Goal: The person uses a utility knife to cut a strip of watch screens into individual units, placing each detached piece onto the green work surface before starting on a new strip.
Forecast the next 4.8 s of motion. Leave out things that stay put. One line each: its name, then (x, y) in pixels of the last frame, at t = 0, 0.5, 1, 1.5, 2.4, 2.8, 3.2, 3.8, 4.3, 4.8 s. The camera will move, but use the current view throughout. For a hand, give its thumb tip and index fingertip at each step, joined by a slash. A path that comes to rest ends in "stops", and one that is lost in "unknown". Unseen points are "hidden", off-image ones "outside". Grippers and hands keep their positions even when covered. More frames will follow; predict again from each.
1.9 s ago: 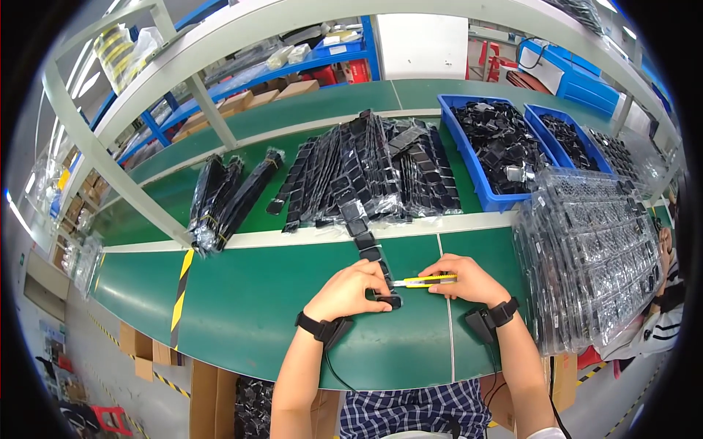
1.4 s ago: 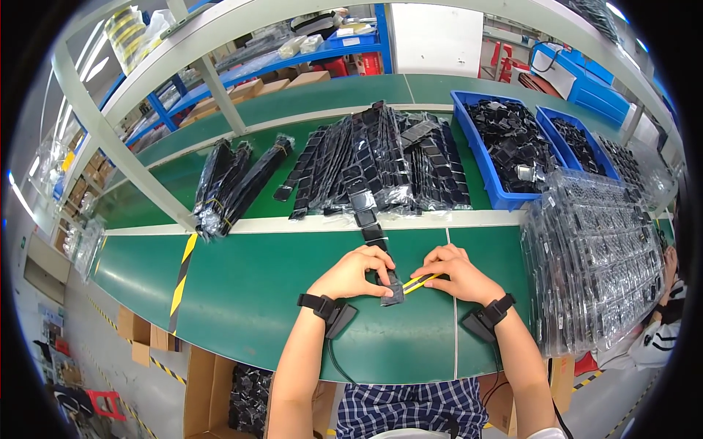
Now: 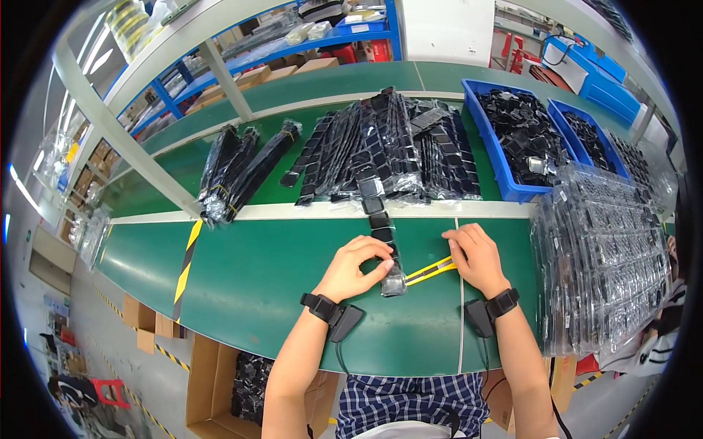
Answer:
yellow utility knife: (426, 273) (421, 276) (417, 278) (415, 282) (414, 282) (463, 243) (449, 250) (434, 270) (429, 273) (426, 274)
left hand: (390, 269)/(388, 264) (380, 249)/(380, 244) (389, 284)/(385, 277) (389, 288)/(383, 281) (390, 290)/(383, 283) (388, 287)/(381, 281) (384, 288)/(378, 283) (389, 291)/(383, 281) (389, 291)/(380, 281) (330, 243)/(335, 269)
right hand: (452, 242)/(448, 236) (431, 282)/(423, 268) (428, 283)/(417, 272) (425, 285)/(412, 276) (425, 286)/(411, 277) (472, 257)/(464, 240) (455, 258)/(455, 251) (439, 282)/(434, 262) (435, 283)/(427, 264) (436, 285)/(427, 266)

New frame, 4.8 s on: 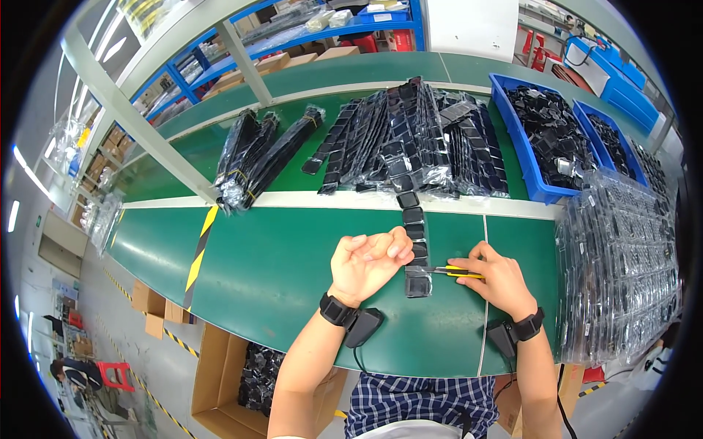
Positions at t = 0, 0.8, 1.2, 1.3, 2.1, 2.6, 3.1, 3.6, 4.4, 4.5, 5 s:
yellow utility knife: (450, 271) (449, 281) (446, 281) (447, 281) (470, 260) (452, 268) (447, 270) (456, 271) (453, 260) (453, 262) (448, 260)
strip of watch screens: (413, 218) (414, 222) (415, 221) (414, 221) (412, 222) (416, 219) (412, 220) (412, 220) (412, 211) (411, 212) (418, 234)
left hand: (358, 235)/(360, 262) (413, 280)/(409, 274) (416, 288)/(412, 278) (416, 289)/(412, 280) (400, 272)/(395, 263) (411, 300)/(417, 287) (418, 273)/(415, 264) (416, 270)/(413, 263) (419, 281)/(421, 271) (418, 267)/(418, 258) (421, 265)/(415, 259)
right hand: (459, 283)/(452, 263) (456, 290)/(445, 275) (454, 290)/(442, 276) (453, 289)/(441, 276) (484, 268)/(475, 254) (464, 274)/(454, 261) (456, 277)/(445, 267) (467, 273)/(456, 264) (464, 267)/(452, 256) (462, 268)/(451, 258) (451, 265)/(442, 258)

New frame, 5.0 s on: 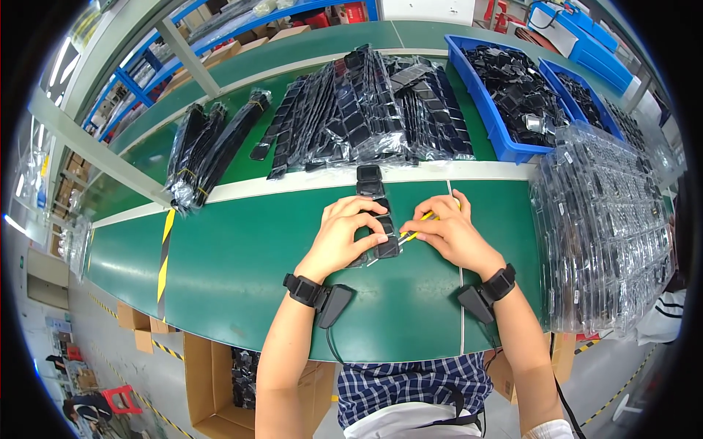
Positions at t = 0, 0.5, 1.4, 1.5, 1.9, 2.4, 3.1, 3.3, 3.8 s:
yellow utility knife: (413, 233) (434, 218) (420, 236) (422, 237) (417, 237) (447, 214) (447, 201) (447, 199) (458, 199)
strip of watch screens: (377, 209) (373, 211) (380, 212) (384, 213) (387, 216) (383, 215) (391, 217) (391, 217) (410, 238)
cut watch screen pieces: (358, 259) (351, 255) hidden hidden hidden (319, 255) stops
left hand: (385, 241)/(378, 236) (345, 246)/(340, 239) (382, 242)/(382, 233) (383, 240)/(382, 232) (388, 243)/(384, 234) (352, 231)/(348, 225) (392, 244)/(392, 230) (391, 248)/(393, 227) (413, 272)/(406, 220)
right hand: (418, 238)/(406, 231) (451, 224)/(439, 209) (433, 239)/(417, 230) (435, 240)/(417, 231) (428, 240)/(413, 231) (463, 222)/(450, 210) (461, 214)/(454, 195) (459, 213)/(453, 194) (469, 209)/(461, 193)

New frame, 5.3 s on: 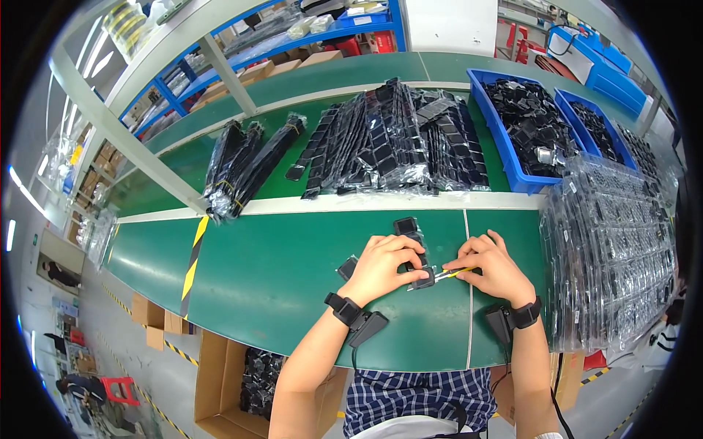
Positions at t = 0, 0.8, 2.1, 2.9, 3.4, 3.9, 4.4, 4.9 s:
yellow utility knife: (450, 273) (439, 266) (451, 254) (437, 255) (444, 261) (460, 260) (473, 231) (474, 232)
left hand: (422, 276)/(414, 268) (416, 270)/(409, 266) (416, 289)/(418, 238) (407, 258)/(405, 250) (410, 263)/(406, 257) (408, 260)/(404, 257) (405, 269)/(406, 256) (411, 275)/(414, 228)
right hand: (460, 280)/(447, 271) (450, 268)/(440, 263) (465, 258)/(453, 247) (446, 257)/(434, 251) (450, 265)/(439, 258) (472, 262)/(461, 255) (485, 240)/(477, 227) (482, 240)/(475, 226)

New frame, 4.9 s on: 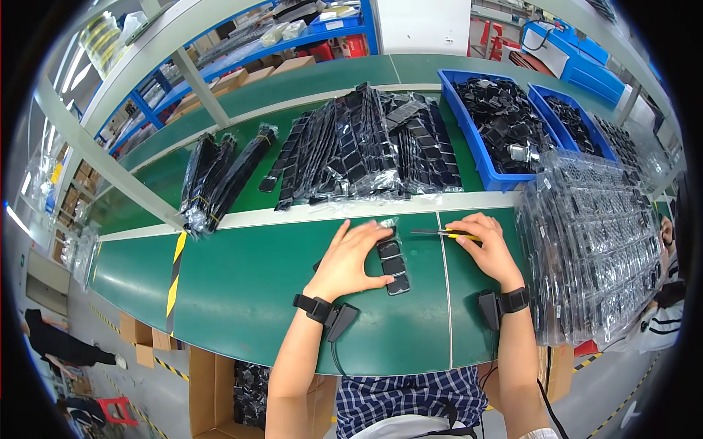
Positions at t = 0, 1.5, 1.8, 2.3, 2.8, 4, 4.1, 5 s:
yellow utility knife: (450, 234) (416, 256) (434, 261) (426, 246) (422, 254) (427, 242) (424, 243) (418, 252)
strip of watch screens: (392, 260) (392, 249) (392, 250) (386, 249) (393, 248) (380, 251) (381, 249) (389, 256)
left hand: (389, 280)/(389, 233) (393, 264)/(389, 256) (391, 266)/(387, 259) (372, 279)/(365, 233) (392, 262)/(386, 249) (354, 252)/(350, 238) (373, 264)/(366, 230) (386, 255)/(386, 246)
right hand: (459, 241)/(451, 228) (420, 259)/(411, 253) (443, 262)/(433, 257) (440, 251)/(429, 240) (432, 258)/(419, 251) (444, 246)/(433, 236) (439, 247)/(428, 236) (423, 256)/(413, 249)

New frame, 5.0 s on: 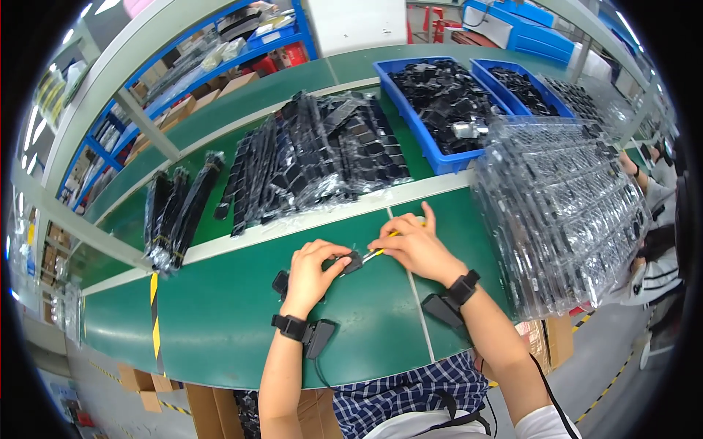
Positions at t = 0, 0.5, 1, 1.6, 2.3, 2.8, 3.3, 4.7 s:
yellow utility knife: (379, 251) (367, 247) (395, 231) (399, 230) (402, 229) (407, 232) hidden (411, 210)
cut watch screen pieces: (281, 284) (281, 284) (281, 284) (283, 278) (286, 271) (307, 265) (245, 271) (204, 298)
left hand: (346, 261)/(345, 253) (330, 265)/(333, 257) (320, 283)/(304, 243) (341, 281)/(342, 249) (290, 287)/(278, 247) (315, 287)/(309, 250) (258, 275)/(247, 262) (334, 260)/(337, 246)
right hand: (385, 255)/(373, 250) (365, 255)/(357, 253) (398, 237)/(388, 233) unknown

